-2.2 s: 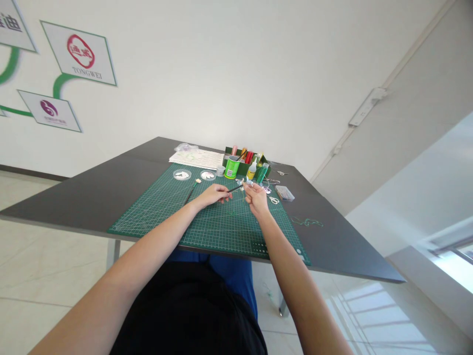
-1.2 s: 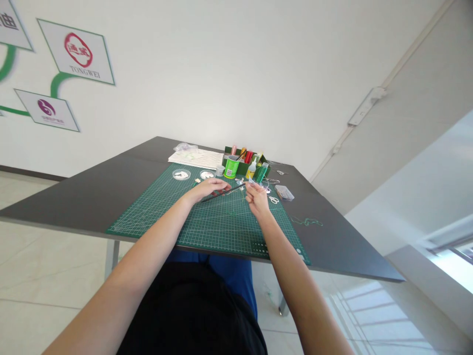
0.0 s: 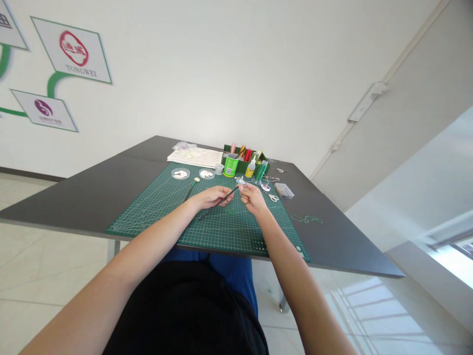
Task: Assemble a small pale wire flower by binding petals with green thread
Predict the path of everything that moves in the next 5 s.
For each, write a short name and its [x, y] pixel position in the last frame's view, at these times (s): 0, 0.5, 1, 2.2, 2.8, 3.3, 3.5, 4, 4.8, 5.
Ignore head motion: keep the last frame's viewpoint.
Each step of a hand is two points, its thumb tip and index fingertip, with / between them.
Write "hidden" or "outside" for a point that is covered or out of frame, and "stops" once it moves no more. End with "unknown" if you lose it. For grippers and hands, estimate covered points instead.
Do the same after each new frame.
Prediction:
dark stick with pale blue wire flower: [234, 190] [235, 189] [236, 188] [231, 189] [231, 187] [226, 182] [223, 184] stops
thin green binding thread: hidden hidden hidden hidden [235, 189] [229, 186] [226, 186] [225, 187] [223, 188] [223, 191]
left hand: [232, 200]/[231, 198] [230, 201]/[229, 200] [227, 202]/[227, 201] [235, 192]/[233, 194] [231, 190]/[230, 192] [224, 185]/[223, 188] [223, 186]/[222, 188] stops
right hand: [238, 188]/[240, 187] [241, 186]/[245, 186] [242, 184]/[247, 185] [234, 188]/[235, 187] [233, 187]/[233, 187] [232, 188]/[227, 187] [229, 192]/[224, 187] [228, 195]/[224, 186] [228, 195]/[222, 190] [229, 193]/[224, 194]

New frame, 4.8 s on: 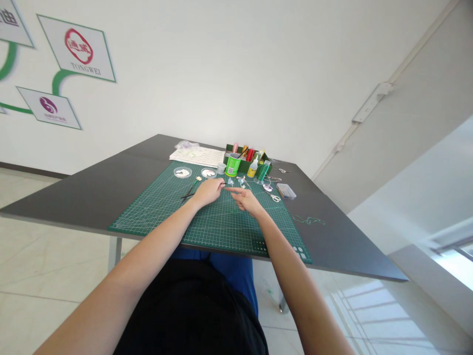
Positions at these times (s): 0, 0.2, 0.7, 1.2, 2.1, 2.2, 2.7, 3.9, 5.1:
dark stick with pale blue wire flower: [223, 184] [223, 184] [231, 198] [235, 200] [228, 183] [225, 184] [222, 185] [234, 200] [233, 188]
thin green binding thread: [225, 187] [225, 190] [235, 189] [238, 190] [229, 190] [227, 192] [225, 193] [237, 192] [237, 191]
left hand: [223, 185]/[224, 188] [222, 186]/[223, 190] [230, 199]/[232, 202] [234, 201]/[236, 205] [227, 185]/[230, 188] [224, 184]/[226, 187] [221, 186]/[222, 189] [232, 200]/[234, 202] [231, 189]/[234, 190]
right hand: [230, 195]/[224, 190] [232, 193]/[226, 194] [244, 185]/[236, 182] [243, 184]/[238, 183] [234, 196]/[229, 196] [233, 197]/[228, 198] [232, 199]/[226, 199] [244, 185]/[238, 184] [238, 192]/[238, 193]

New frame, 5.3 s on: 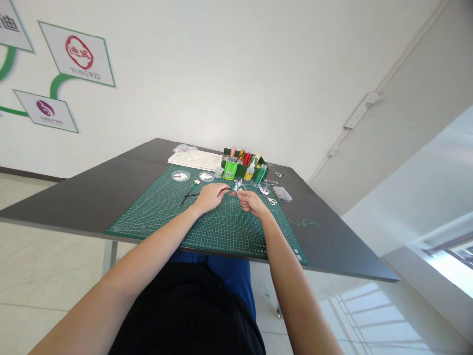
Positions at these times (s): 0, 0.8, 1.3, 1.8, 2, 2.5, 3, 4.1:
dark stick with pale blue wire flower: [230, 189] [224, 180] [221, 178] [224, 180] [225, 181] [223, 180] [216, 177] [226, 183]
thin green binding thread: [233, 194] [234, 183] [240, 183] [232, 186] [227, 188] [239, 183] [238, 181] [232, 187]
left hand: [227, 191]/[230, 191] [223, 184]/[226, 181] [220, 180]/[223, 178] [224, 182]/[227, 181] [224, 183]/[228, 181] [222, 182]/[226, 180] [217, 179]/[221, 176] [225, 185]/[230, 183]
right hand: [236, 195]/[233, 196] [241, 191]/[235, 185] [253, 188]/[252, 187] [233, 190]/[230, 184] [225, 196]/[221, 187] [254, 184]/[251, 185] [266, 179]/[261, 178] [234, 191]/[233, 182]

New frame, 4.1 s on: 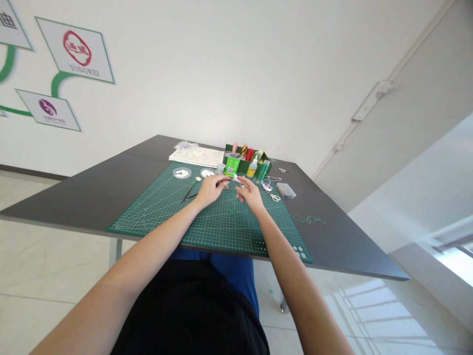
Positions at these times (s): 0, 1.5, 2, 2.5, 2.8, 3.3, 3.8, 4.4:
dark stick with pale blue wire flower: [228, 179] [227, 190] [231, 199] [235, 197] [235, 192] [233, 186] [229, 182] [223, 176]
left hand: [227, 182]/[231, 180] [224, 193]/[229, 195] [229, 199]/[234, 201] [235, 198]/[237, 200] [234, 193]/[237, 194] [232, 188]/[233, 189] [227, 184]/[230, 183] [223, 179]/[225, 176]
right hand: [236, 188]/[235, 179] [231, 193]/[227, 195] [240, 185]/[234, 183] [241, 185]/[237, 186] [240, 190]/[235, 189] [237, 191]/[233, 192] [235, 195]/[230, 196] [232, 196]/[227, 197]

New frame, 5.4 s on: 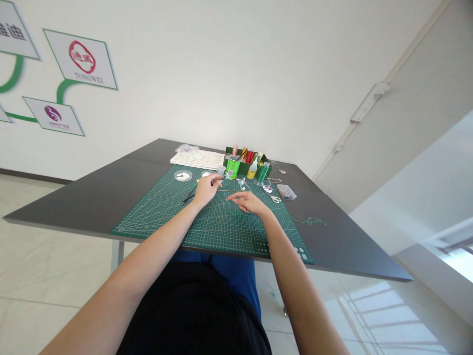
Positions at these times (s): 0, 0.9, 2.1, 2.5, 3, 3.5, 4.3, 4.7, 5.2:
dark stick with pale blue wire flower: [222, 178] [222, 182] [227, 195] [229, 199] [232, 202] [233, 201] [234, 196] [233, 191] [232, 189]
thin green binding thread: [225, 190] [225, 191] [230, 193] [232, 193] stops
left hand: [221, 181]/[224, 179] [221, 185]/[225, 183] [226, 197]/[229, 197] [229, 199]/[231, 200] [230, 203]/[233, 203] [231, 202]/[234, 203] [233, 197]/[234, 197] [234, 194]/[234, 193] [231, 191]/[234, 187]
right hand: [232, 200]/[226, 202] [233, 200]/[225, 199] [239, 194]/[231, 191] [240, 192]/[232, 188] [241, 189]/[235, 184] [242, 190]/[237, 185] [241, 194]/[236, 189] [239, 196]/[235, 191] [238, 197]/[234, 193]

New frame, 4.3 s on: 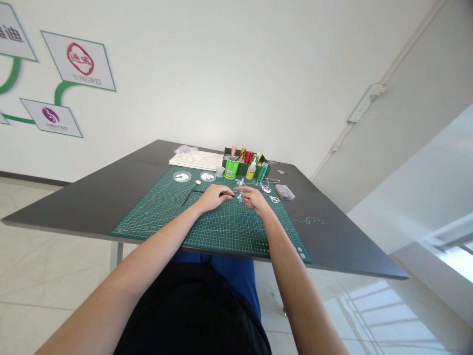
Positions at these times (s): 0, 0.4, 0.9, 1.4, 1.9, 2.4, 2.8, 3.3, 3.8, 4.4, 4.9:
dark stick with pale blue wire flower: [233, 196] [232, 191] [231, 189] [227, 183] [220, 175] [212, 170] [214, 170] [228, 181] [228, 183] stops
thin green binding thread: [235, 192] [235, 192] [234, 193] [232, 188] [234, 181] [240, 177] [248, 176] [251, 181] [234, 188] stops
left hand: [232, 198]/[233, 197] [233, 194]/[233, 194] [230, 192]/[232, 188] [227, 185]/[228, 183] [221, 177]/[221, 174] [214, 172]/[215, 168] [216, 172]/[216, 169] [227, 183]/[229, 181] stops
right hand: [240, 195]/[235, 190] [238, 196]/[234, 191] [237, 197]/[233, 193] [237, 194]/[232, 190] [246, 185]/[244, 183] [262, 180]/[262, 182] [280, 180]/[279, 180] [268, 184]/[270, 178] [233, 194]/[232, 177] [231, 189]/[227, 187] [233, 187]/[230, 190]

